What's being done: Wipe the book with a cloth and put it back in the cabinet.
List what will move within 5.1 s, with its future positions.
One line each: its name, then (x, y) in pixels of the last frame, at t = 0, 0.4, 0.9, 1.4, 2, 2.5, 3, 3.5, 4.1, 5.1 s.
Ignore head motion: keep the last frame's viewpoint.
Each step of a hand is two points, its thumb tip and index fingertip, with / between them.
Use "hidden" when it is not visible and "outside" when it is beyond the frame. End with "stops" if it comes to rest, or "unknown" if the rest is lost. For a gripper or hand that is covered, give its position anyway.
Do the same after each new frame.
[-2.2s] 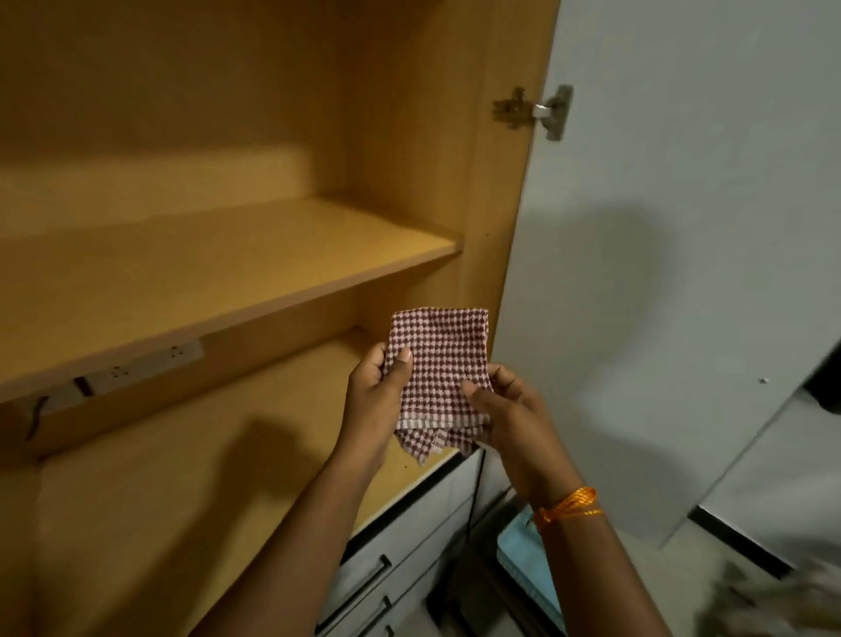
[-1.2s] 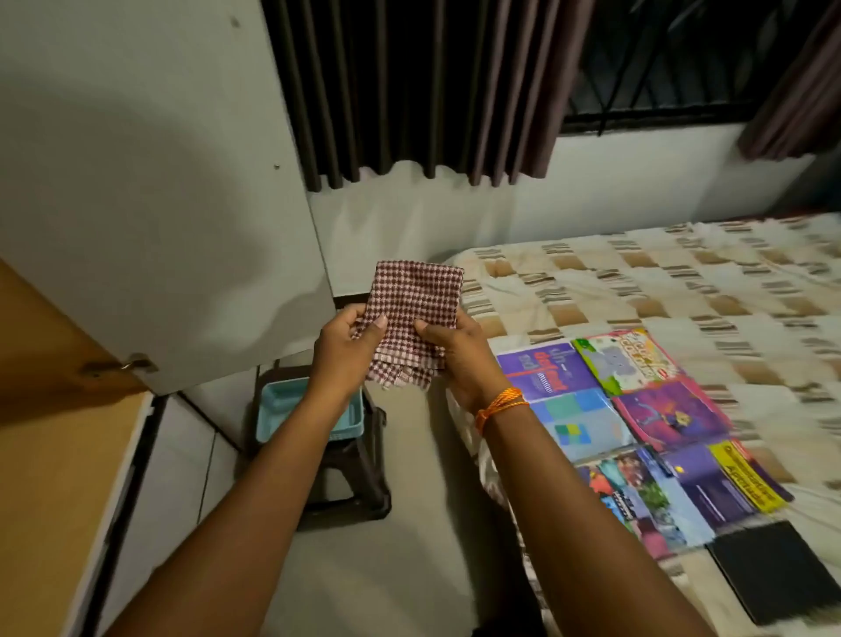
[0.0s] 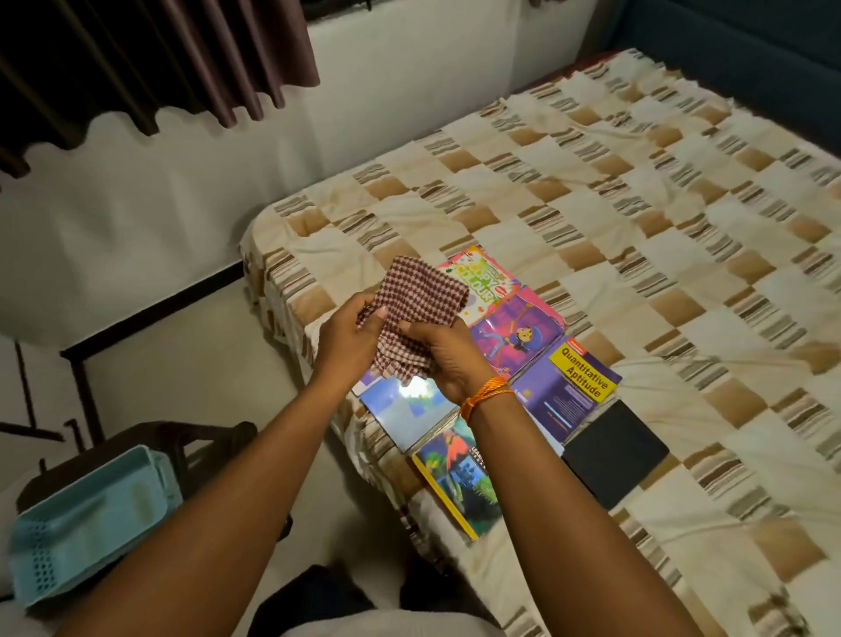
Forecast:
red and white checkered cloth: (413, 313) (428, 321) (425, 330) (393, 333) (393, 332) (392, 336) (319, 385) (67, 593) outside hidden
purple 'undefeated' notebook: (367, 381) (367, 381) (367, 381) (378, 338) (361, 322) (333, 315) (244, 407) outside outside outside
left hand: (379, 309)/(384, 304) (396, 318)/(400, 316) (377, 317)/(377, 307) (369, 327)/(358, 313) (352, 325)/(351, 310) (314, 333)/(298, 318) (240, 444)/(199, 436) outside outside unknown
right hand: (400, 331)/(402, 311) (420, 340)/(426, 321) (425, 347)/(424, 332) (394, 343)/(385, 337) (391, 339)/(388, 335) (393, 343)/(395, 336) (327, 387)/(319, 376) (95, 587)/(52, 579) outside unknown

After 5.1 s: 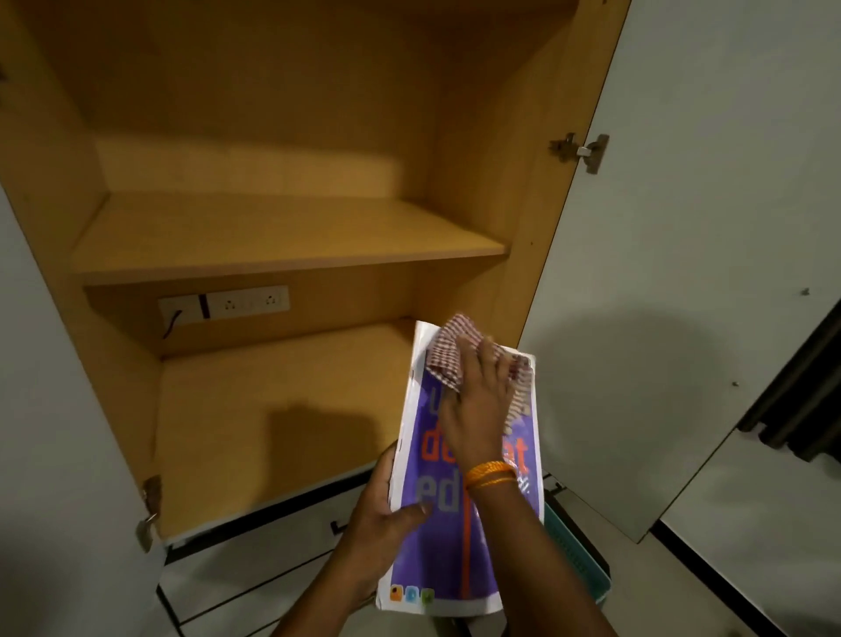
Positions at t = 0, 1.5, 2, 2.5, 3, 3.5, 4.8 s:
red and white checkered cloth: (470, 361) (467, 434) (418, 450) (408, 485) (502, 454) (525, 471) (475, 405)
purple 'undefeated' notebook: (453, 470) (426, 450) (412, 433) (398, 418) (409, 433) (424, 447) (428, 481)
left hand: (431, 504)/(408, 449) (404, 480)/(385, 438) unknown
right hand: (451, 386)/(463, 340) (480, 465)/(466, 418) (396, 499)/(380, 433) (386, 530)/(376, 472) (501, 450)/(489, 439) (468, 490)/(481, 461) (448, 409)/(467, 400)

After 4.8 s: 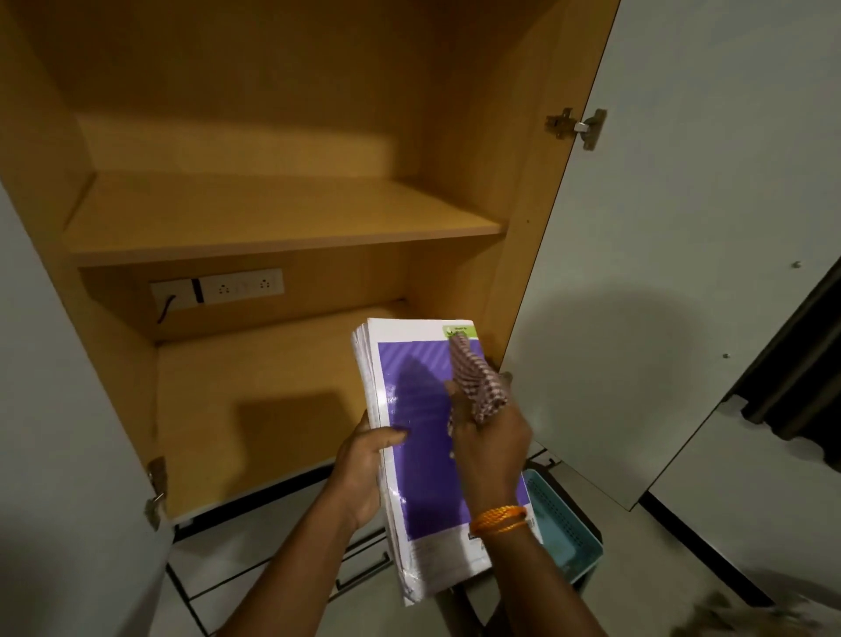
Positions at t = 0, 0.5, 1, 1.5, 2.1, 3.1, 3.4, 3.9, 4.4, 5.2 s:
red and white checkered cloth: (478, 378) (448, 376) (376, 399) (436, 335) (450, 413) (489, 405) (429, 380) (445, 328) (430, 207) (244, 90)
purple 'undefeated' notebook: (434, 453) (418, 461) (426, 443) (423, 454) (388, 430) (409, 409) (399, 371) (387, 308) (340, 238) (177, 83)
left hand: (413, 438)/(415, 418) (396, 450)/(403, 422) (370, 419)/(381, 402) (398, 453)/(412, 425) (346, 412)/(364, 403) (374, 405)/(383, 390) (411, 396)/(408, 386) (391, 339)/(391, 319) (281, 248)/(276, 222) (154, 96)/(138, 74)
right hand: (452, 382)/(471, 374) (448, 401)/(453, 364) (373, 441)/(358, 386) (430, 341)/(433, 322) (449, 428)/(450, 392) (489, 413)/(489, 396) (417, 397)/(411, 373) (408, 330)/(410, 310) (392, 218)/(394, 212) (242, 99)/(229, 75)

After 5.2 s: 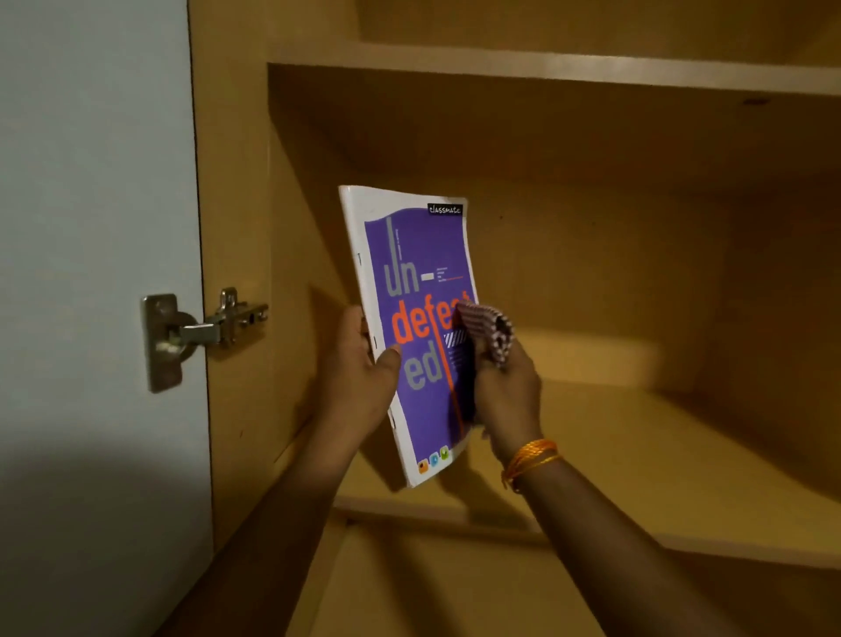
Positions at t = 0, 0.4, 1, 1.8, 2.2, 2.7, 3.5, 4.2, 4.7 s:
red and white checkered cloth: (488, 331) (412, 341) (381, 329) (392, 339) (410, 347) (449, 353) (634, 479) hidden hidden
purple 'undefeated' notebook: (418, 331) (391, 319) (362, 308) (365, 309) (368, 310) (366, 307) (366, 307) hidden hidden
left hand: (392, 344)/(384, 325) (381, 336)/(366, 309) (358, 327)/(343, 302) (367, 344)/(350, 318) (373, 349)/(346, 321) (434, 340)/(410, 338) (594, 436)/(593, 444) unknown
right hand: (483, 339)/(474, 316) (398, 337)/(390, 332) (371, 331)/(364, 327) (387, 337)/(379, 334) (408, 337)/(398, 336) (457, 331)/(444, 331) (665, 486)/(634, 474) unknown

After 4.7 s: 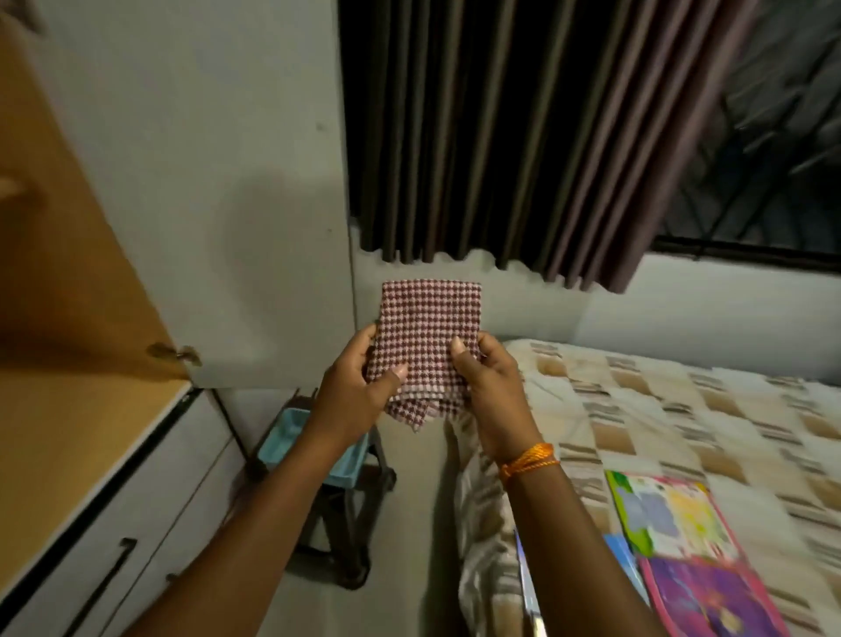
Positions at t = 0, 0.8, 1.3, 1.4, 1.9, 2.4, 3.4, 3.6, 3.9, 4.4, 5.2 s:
red and white checkered cloth: (426, 344) (667, 451) (721, 452) (721, 458) (720, 533) (682, 524) (729, 539) (768, 542) (815, 554) (760, 510) (438, 428)
elephant 'Copy Colour' book: (673, 517) (673, 517) (673, 517) (673, 517) (673, 517) (669, 516) (712, 480) (735, 475) (744, 473) (688, 434) (354, 408)
left hand: (406, 365)/(393, 324) (630, 443)/(632, 415) (683, 445)/(697, 431) (686, 453)/(698, 441) (661, 484)/(672, 476) (645, 495)/(640, 464) (674, 466)/(680, 452) (687, 463)/(691, 446) (690, 464)/(692, 443) (632, 442)/(628, 422) (316, 448)/(306, 424)
right hand: (457, 345)/(449, 338) (697, 459)/(682, 446) (703, 446)/(710, 439) (708, 465)/(714, 449) (725, 546)/(715, 534) (681, 526)/(680, 517) (734, 540)/(735, 534) (778, 544)/(780, 537) (828, 553)/(834, 552) (770, 506)/(764, 495) (441, 431)/(441, 406)

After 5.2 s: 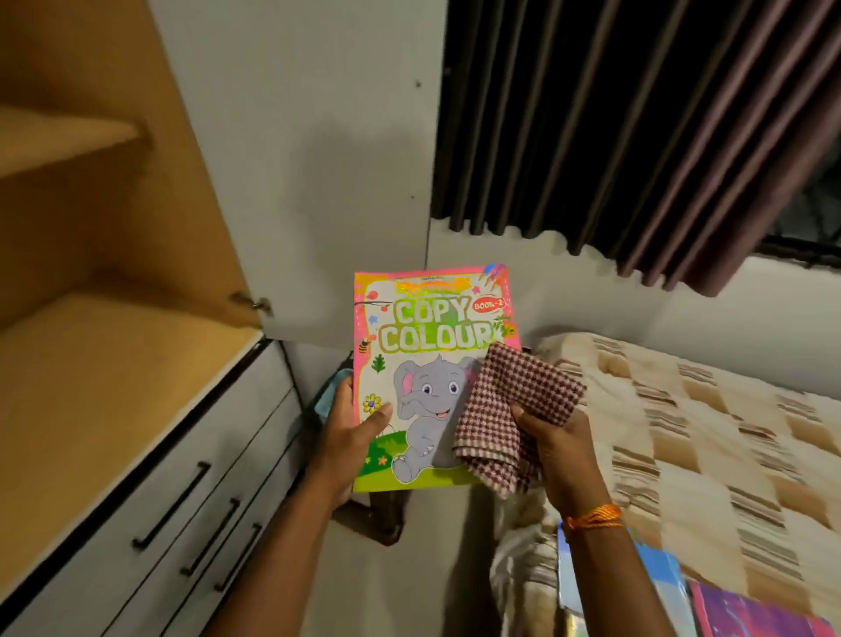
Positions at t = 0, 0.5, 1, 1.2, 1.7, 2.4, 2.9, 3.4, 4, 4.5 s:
red and white checkered cloth: (513, 411) (322, 377) (100, 383) (115, 404) outside (116, 270) (77, 412) (89, 340) (89, 381) (47, 498)
elephant 'Copy Colour' book: (431, 378) (133, 425) (78, 430) (41, 439) (40, 431) outside outside outside outside outside
left hand: (390, 410)/(382, 386) (158, 453)/(126, 425) (98, 469)/(46, 443) (78, 484)/(19, 458) (62, 469)/outside (42, 480)/outside outside (17, 463)/outside outside outside
right hand: (516, 415)/(518, 390) (335, 367)/(329, 349) (119, 425)/(60, 365) (128, 458)/(69, 407) outside (72, 319)/(62, 253) (83, 462)/(18, 417) (52, 399)/(11, 337) (89, 432)/(33, 386) (39, 579)/outside

